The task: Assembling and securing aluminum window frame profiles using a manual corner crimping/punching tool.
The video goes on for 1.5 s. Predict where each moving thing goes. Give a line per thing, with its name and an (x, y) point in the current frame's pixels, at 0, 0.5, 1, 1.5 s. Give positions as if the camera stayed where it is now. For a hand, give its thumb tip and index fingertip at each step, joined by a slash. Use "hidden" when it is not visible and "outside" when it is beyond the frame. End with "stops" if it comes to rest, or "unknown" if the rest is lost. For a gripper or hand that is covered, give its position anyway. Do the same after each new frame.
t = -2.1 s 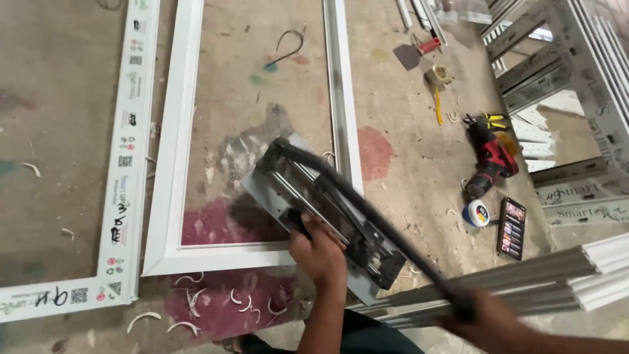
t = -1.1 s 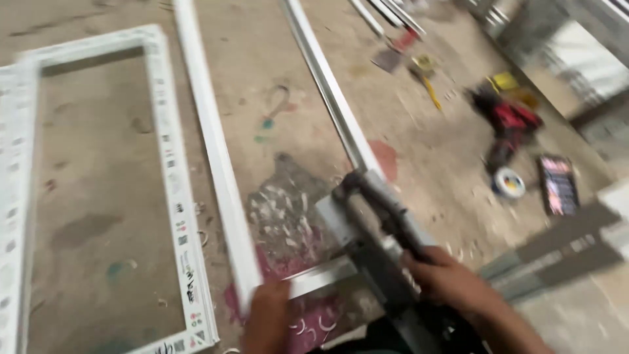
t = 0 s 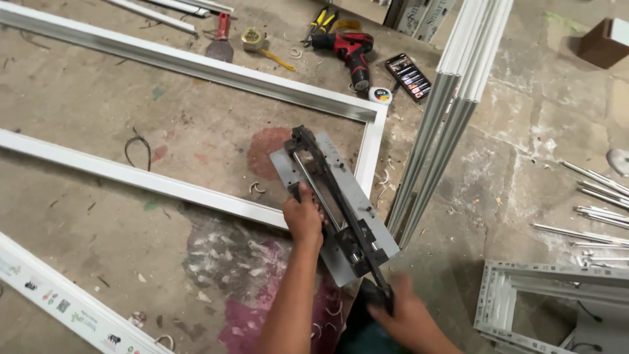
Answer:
manual corner tool with black lever: (334, 205) (329, 196) (321, 172) (337, 185)
left hand: (303, 183)/(311, 198) (310, 179)/(312, 193) (305, 169)/(307, 176) (303, 169)/(311, 182)
right hand: (376, 300)/(390, 274) (439, 265)/(430, 219) (427, 295)/(453, 299) (356, 259)/(379, 248)

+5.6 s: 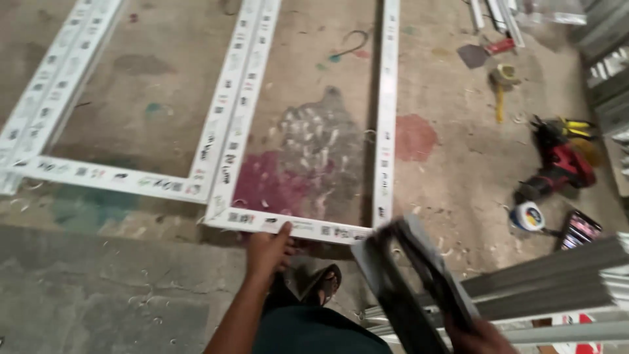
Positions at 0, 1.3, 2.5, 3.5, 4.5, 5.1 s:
manual corner tool with black lever: hidden (350, 202) (343, 171) (349, 198) (387, 224) (428, 290)
white window frame: (314, 108) (296, 88) (296, 88) (296, 88) (313, 72) (340, 38)
left hand: (289, 223)/(289, 238) (313, 173)/(323, 183) (324, 190)/(344, 193) (327, 184)/(339, 191) (221, 205)/(194, 207) (357, 215)/(362, 204)

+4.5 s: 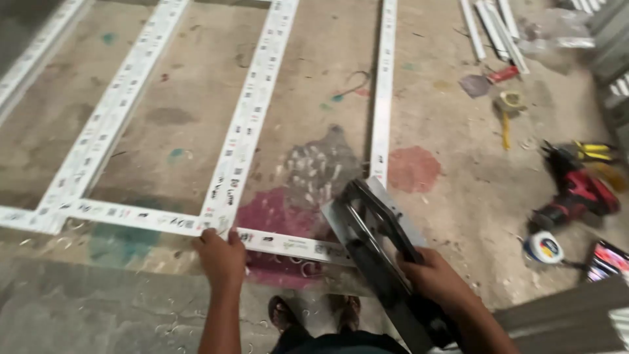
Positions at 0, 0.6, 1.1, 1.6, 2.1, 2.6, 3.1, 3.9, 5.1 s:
manual corner tool with black lever: (385, 254) (419, 320) (368, 249) (376, 228) (372, 223) (371, 212) (379, 204) (404, 227) (271, 163)
white window frame: (314, 118) (332, 92) (367, 89) stops
left hand: (236, 231)/(214, 233) (354, 244)/(360, 234) (370, 228)/(363, 229) (389, 201)/(384, 217) (389, 201)/(383, 216) (390, 204)/(384, 216) (390, 202)/(384, 214) (403, 185)/(398, 201) (283, 157)/(265, 131)
right hand: (400, 267)/(399, 271) (430, 333)/outside (380, 247)/(369, 263) (376, 233)/(397, 244) (376, 305)/(406, 311) (391, 282)/(394, 291) (407, 307)/(407, 317) (314, 342)/outside (261, 218)/(283, 223)

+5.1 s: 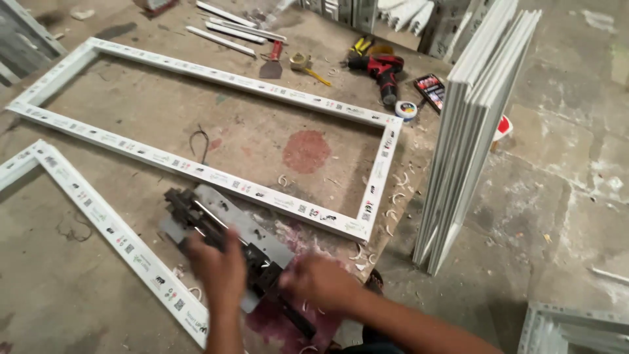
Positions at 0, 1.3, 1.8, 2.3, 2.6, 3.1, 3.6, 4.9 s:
manual corner tool with black lever: (231, 246) hidden hidden hidden hidden hidden hidden (159, 257)
white window frame: (211, 128) outside (503, 300) (599, 325) outside outside outside hidden
right hand: (283, 283)/(298, 267) outside outside outside outside outside outside (403, 341)/(404, 337)

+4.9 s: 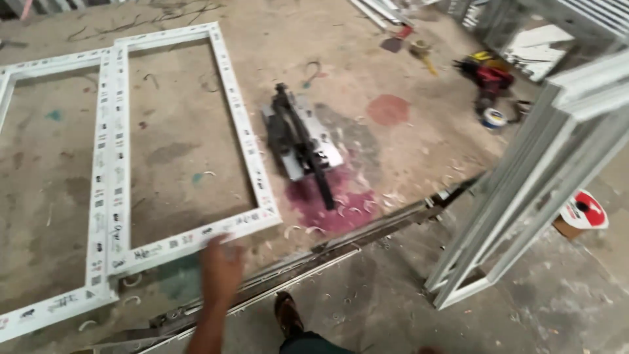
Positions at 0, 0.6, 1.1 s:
manual corner tool with black lever: (300, 140) (290, 137) (350, 133)
white window frame: (182, 138) (189, 138) (228, 108)
white window frame: (44, 177) (42, 136) (99, 110)
left hand: (238, 246)/(226, 238) (147, 199)/(106, 204) (196, 172)/(163, 179)
right hand: (414, 329)/(415, 329) (281, 139)/(304, 125) (352, 121)/(361, 124)

